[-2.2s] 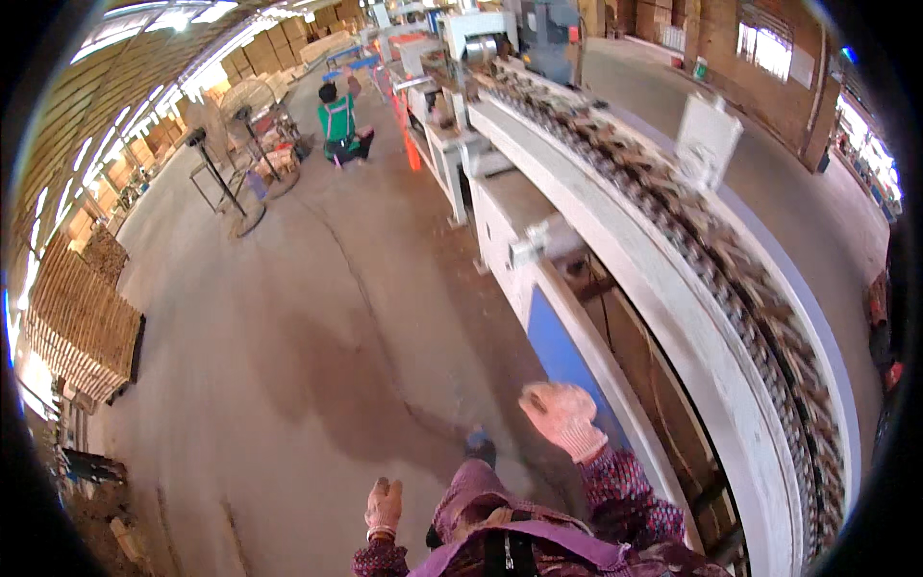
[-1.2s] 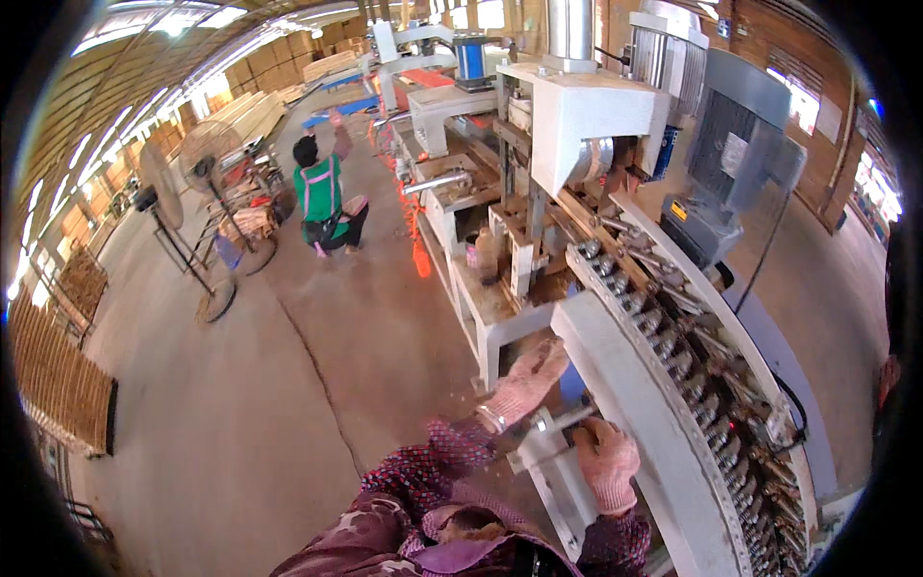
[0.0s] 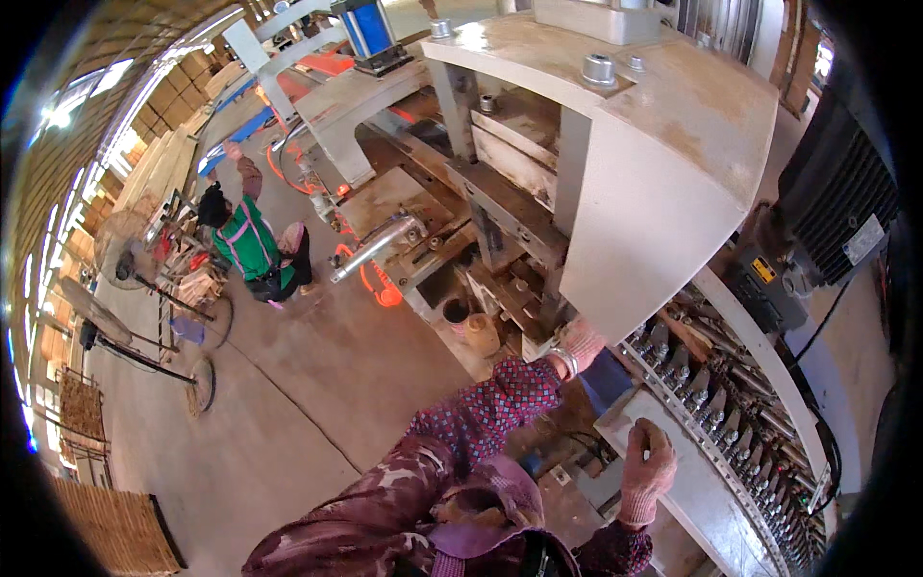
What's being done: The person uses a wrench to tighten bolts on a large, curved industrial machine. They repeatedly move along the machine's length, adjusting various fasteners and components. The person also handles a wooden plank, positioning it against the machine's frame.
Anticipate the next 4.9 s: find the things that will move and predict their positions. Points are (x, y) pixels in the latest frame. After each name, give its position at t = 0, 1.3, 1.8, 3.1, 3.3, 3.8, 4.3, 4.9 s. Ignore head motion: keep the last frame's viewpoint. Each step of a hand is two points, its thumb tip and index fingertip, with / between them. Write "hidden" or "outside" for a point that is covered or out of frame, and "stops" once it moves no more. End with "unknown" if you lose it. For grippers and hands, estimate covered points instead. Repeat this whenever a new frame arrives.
wooden plank: hidden (667, 274) (638, 225) (646, 289) (670, 284) (640, 226) (633, 218) (628, 212)
left hand: (597, 336)/(599, 322) (624, 283)/(621, 279) (576, 255)/(574, 237) (591, 248)/(588, 231) (611, 275)/(608, 259) (622, 272)/(623, 258) (594, 292)/(594, 279) (587, 305)/(590, 291)
right hand: (639, 432)/(642, 424) (688, 369)/(691, 362) (689, 373)/(702, 358) (680, 356)/(687, 359) (683, 363)/(693, 368) (689, 365)/(705, 354) (654, 382)/(675, 370) (638, 391)/(659, 378)

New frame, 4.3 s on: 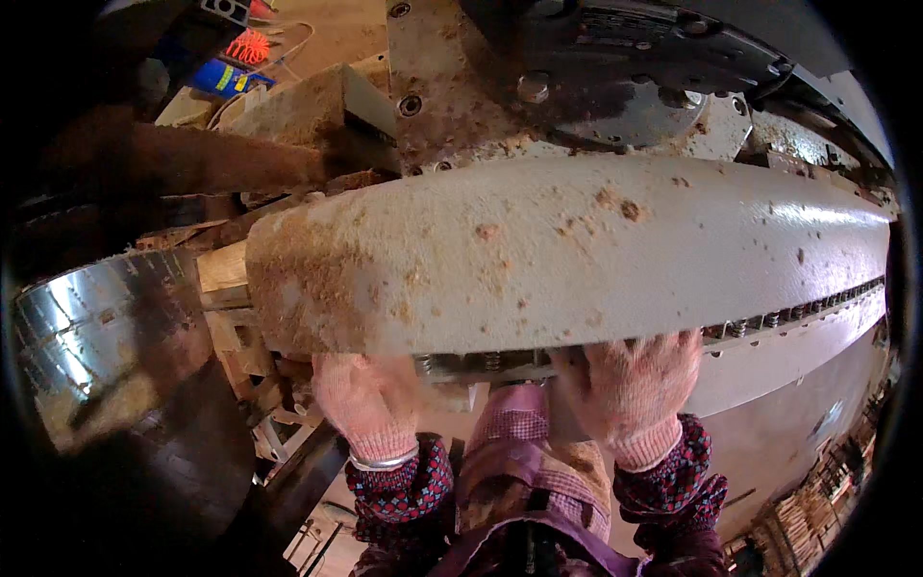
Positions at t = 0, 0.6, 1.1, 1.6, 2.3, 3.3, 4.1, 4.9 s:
left hand: (354, 339)/(341, 304) (374, 343)/(359, 315) (429, 339)/(399, 282) (491, 318)/(459, 258) (738, 388)/(750, 343) (864, 398)/(870, 386) (878, 340)/(878, 327) (881, 319)/(878, 305)
right hand: (565, 344)/(585, 299) (548, 393)/(565, 354) (520, 464)/(524, 429) (566, 454)/(580, 425) (742, 486)/(757, 472) (839, 423)/(838, 418) (883, 332)/(879, 328) (879, 303)/(875, 307)

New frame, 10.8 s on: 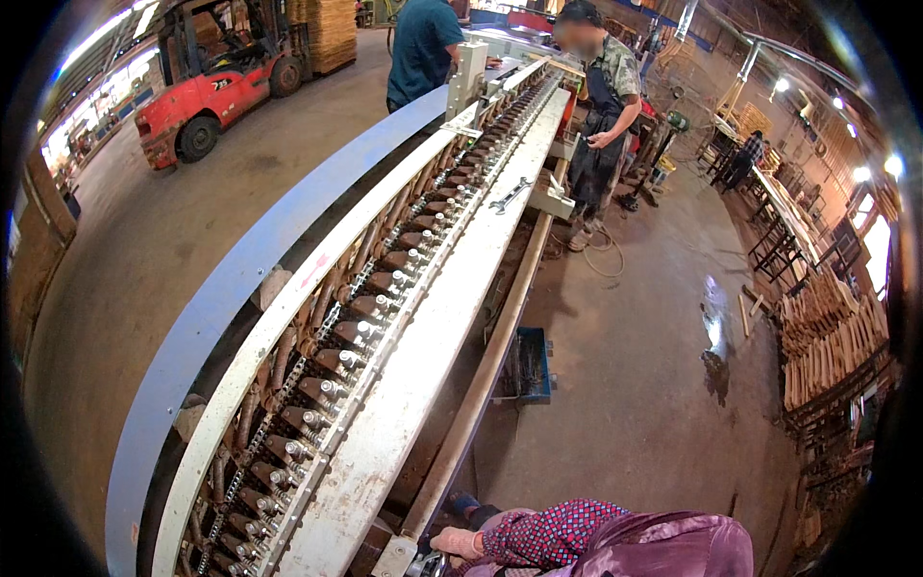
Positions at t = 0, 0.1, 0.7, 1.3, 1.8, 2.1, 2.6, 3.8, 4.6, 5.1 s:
right hand: (450, 561)/(439, 550) (450, 562)/(439, 550) (447, 560)/(438, 550) (430, 544)/(445, 559) stops

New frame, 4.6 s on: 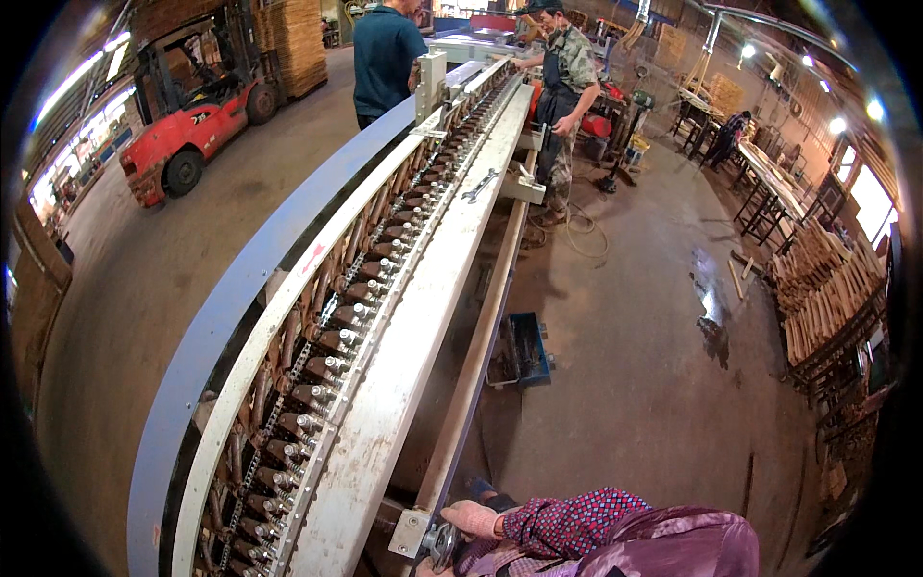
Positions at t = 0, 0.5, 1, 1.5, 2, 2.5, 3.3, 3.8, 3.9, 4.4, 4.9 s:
left hand: (439, 555)/(438, 563) (437, 556)/(435, 560) (433, 551)/(431, 553) (433, 562)/(433, 560) (448, 543)/(439, 545) (474, 547)/(449, 550) (423, 563)/(428, 551) outside outside unknown
right hand: (442, 510)/(453, 529) (442, 512)/(451, 528) (440, 515)/(455, 529) (438, 519)/(449, 532) (453, 520)/(464, 519) (454, 501)/(459, 511) (486, 503)/(486, 510) outside outside outside outside

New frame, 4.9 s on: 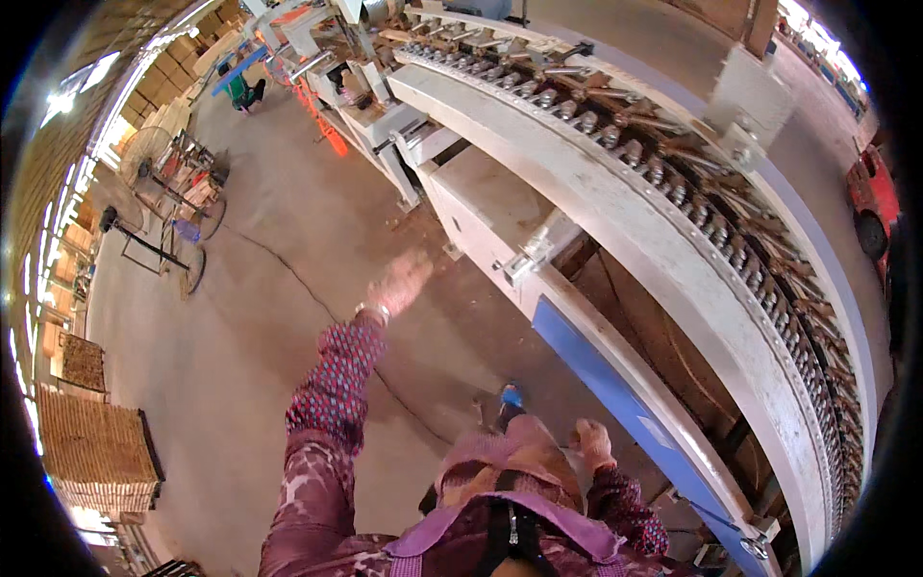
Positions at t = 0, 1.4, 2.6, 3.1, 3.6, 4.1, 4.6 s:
left hand: (425, 267)/(415, 256) (403, 150)/(399, 154) (562, 343)/(562, 339) (640, 457)/(630, 457) (672, 512)/(664, 515) outside outside
right hand: (575, 421)/(571, 428) (469, 294)/(474, 297) (582, 473)/(583, 471) outside unknown

